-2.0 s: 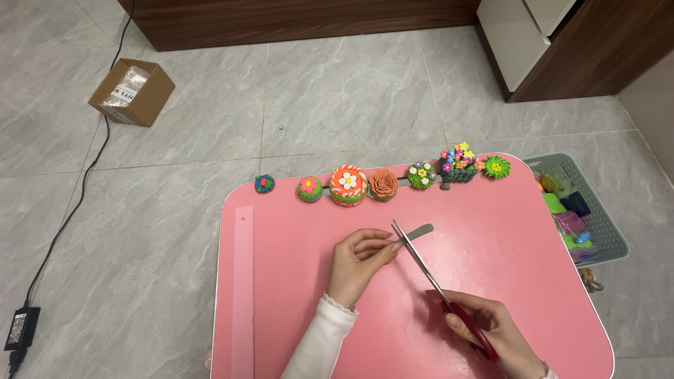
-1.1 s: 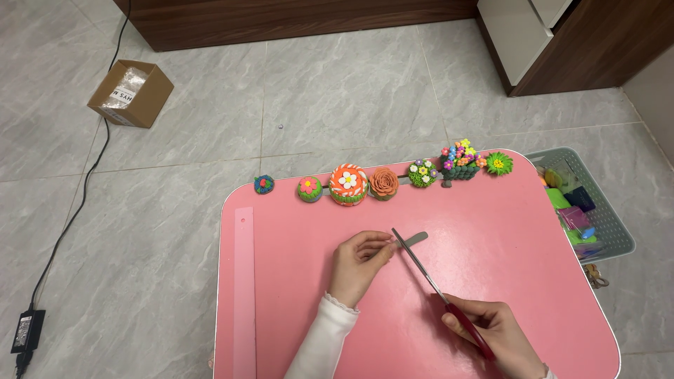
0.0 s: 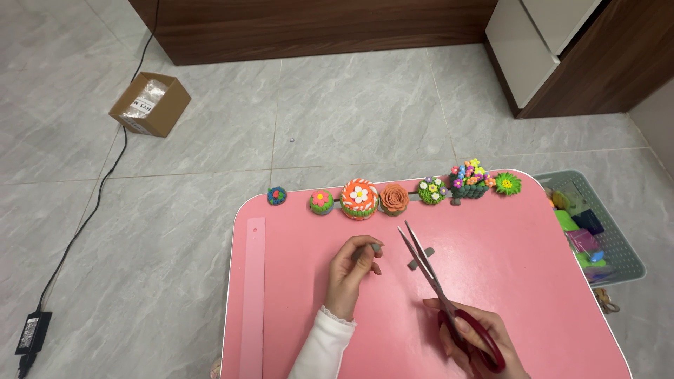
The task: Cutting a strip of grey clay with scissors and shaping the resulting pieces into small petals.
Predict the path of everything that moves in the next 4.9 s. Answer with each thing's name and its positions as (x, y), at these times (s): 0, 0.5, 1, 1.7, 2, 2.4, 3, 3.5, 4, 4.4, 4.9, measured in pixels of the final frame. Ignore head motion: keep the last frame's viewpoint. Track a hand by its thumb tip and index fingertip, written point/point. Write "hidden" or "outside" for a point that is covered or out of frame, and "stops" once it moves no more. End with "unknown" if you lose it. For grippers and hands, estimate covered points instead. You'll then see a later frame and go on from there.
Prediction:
red-handled scissors: (441, 294) (431, 288) (432, 287) (428, 295) (425, 299) (416, 299) (412, 300) (414, 301) (416, 298) (428, 297) (430, 304)
short grey clay piece: hidden hidden hidden (382, 235) (390, 233) (388, 241) (382, 244) (369, 251) stops
grey clay petal piece: (376, 247) (372, 245) (373, 243) (373, 240) (377, 241) (370, 250) (366, 253) (357, 251) (354, 249) (361, 251) (352, 245)
left hand: (370, 248)/(378, 248) (367, 246)/(382, 244) (361, 249)/(365, 262) (372, 245)/(373, 233) (372, 246)/(372, 235) (374, 257)/(371, 244) (371, 259)/(367, 248) (363, 255)/(356, 245) (352, 252)/(358, 248) (358, 253)/(363, 246) (344, 250)/(355, 232)
right hand: (452, 319)/(427, 305) (442, 314)/(414, 293) (440, 315)/(415, 291) (437, 321)/(413, 300) (433, 326)/(414, 303) (426, 325)/(407, 303) (417, 323)/(403, 305) (420, 321)/(402, 312) (430, 322)/(402, 306) (441, 320)/(414, 307) (449, 332)/(416, 316)

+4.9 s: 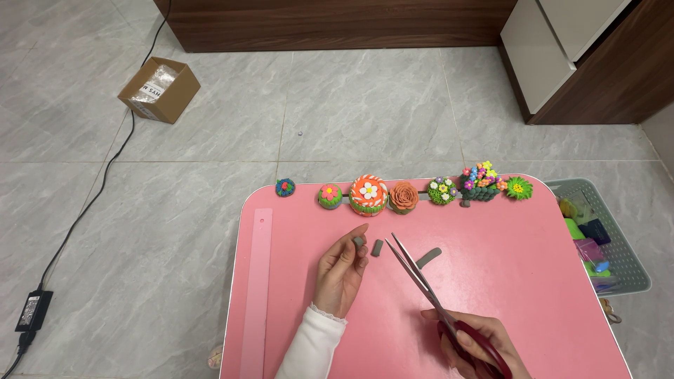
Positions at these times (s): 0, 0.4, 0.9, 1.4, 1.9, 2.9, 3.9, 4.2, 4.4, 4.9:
red-handled scissors: (437, 304) (430, 310) (421, 313) (419, 315) (420, 316) (423, 323) stops
left hand: (352, 245)/(363, 228) (352, 245)/(358, 227) (366, 255)/(372, 237) (365, 254)/(371, 238) (361, 251)/(365, 240) (348, 245)/(356, 239) (360, 251)/(366, 245) stops
right hand: (456, 333)/(421, 315) (457, 343)/(422, 329) (440, 341)/(416, 317) (435, 344)/(413, 317) (438, 347)/(415, 322) (438, 361)/(416, 332) stops

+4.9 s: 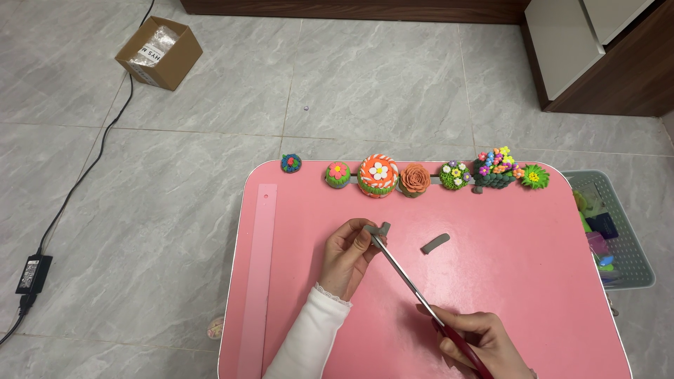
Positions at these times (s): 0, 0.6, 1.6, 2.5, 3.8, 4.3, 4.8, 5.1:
red-handled scissors: (428, 306) (440, 306) (439, 303) (440, 302) (532, 297) (530, 289) stops
grey clay petal piece: (372, 230) (368, 226) (376, 236) (380, 237) (374, 222) (373, 227) (381, 233) (385, 234)
left hand: (368, 232)/(372, 227) (356, 222)/(365, 220) (366, 228)/(373, 229) (370, 231)/(378, 231) (364, 229)/(371, 219) (370, 230)/(370, 223) (376, 232)/(387, 228) (380, 234)/(386, 232)
right hand: (438, 342)/(418, 311) (458, 343)/(431, 315) (465, 342)/(434, 312) (462, 339)/(435, 309) (534, 325)/(538, 306) (538, 321)/(548, 296) (539, 313)/(543, 293) (538, 318)/(544, 314)

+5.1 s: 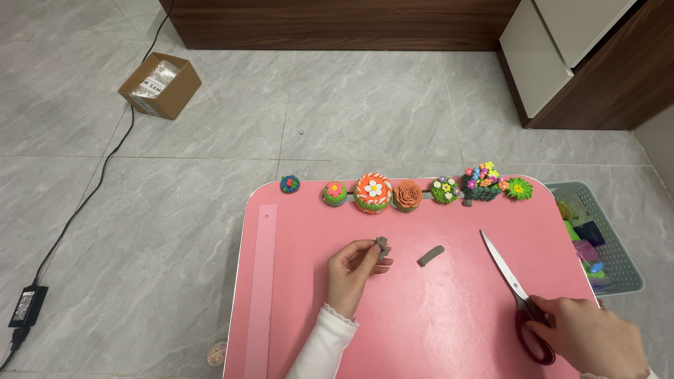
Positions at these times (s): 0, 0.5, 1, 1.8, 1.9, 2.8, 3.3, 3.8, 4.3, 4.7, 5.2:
grey clay petal piece: (382, 248) (394, 256) (395, 255) (399, 255) (399, 255) (405, 255) stops
left hand: (377, 248)/(383, 246) (394, 263)/(394, 255) (395, 261)/(393, 256) (396, 260)/(392, 254) (395, 260)/(392, 255) (396, 258)/(396, 252) (396, 258)/(395, 255) (402, 263)/(400, 258) stops
right hand: (533, 324)/(538, 320) (401, 267)/(398, 252) (397, 268)/(398, 252) (403, 264)/(401, 258) (404, 265)/(403, 260) (412, 258)/(409, 254) (412, 260)/(409, 256) (413, 262)/(412, 257) (410, 268)/(411, 261) stops

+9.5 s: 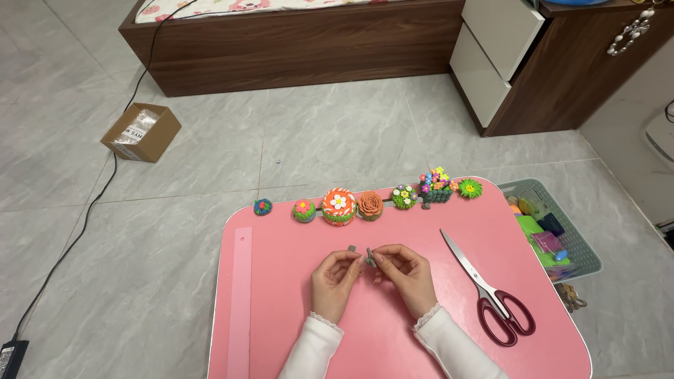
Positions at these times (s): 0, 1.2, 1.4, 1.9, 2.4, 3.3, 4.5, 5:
grey clay petal piece: (371, 258) (409, 231) (414, 228) (405, 227) (405, 226) hidden (419, 277) (419, 280)
left hand: (362, 262)/(360, 259) (354, 258)/(356, 256) (355, 258)/(357, 257) (359, 259)/(360, 259) (364, 262)/(364, 261) (369, 264)/(369, 264) stops
right hand: (376, 259)/(373, 255) (407, 240)/(413, 230) (421, 234)/(413, 226) (406, 231)/(405, 228) (403, 230)/(410, 230) (405, 229)/(415, 235) (416, 283)/(417, 277) (415, 283)/(424, 285)

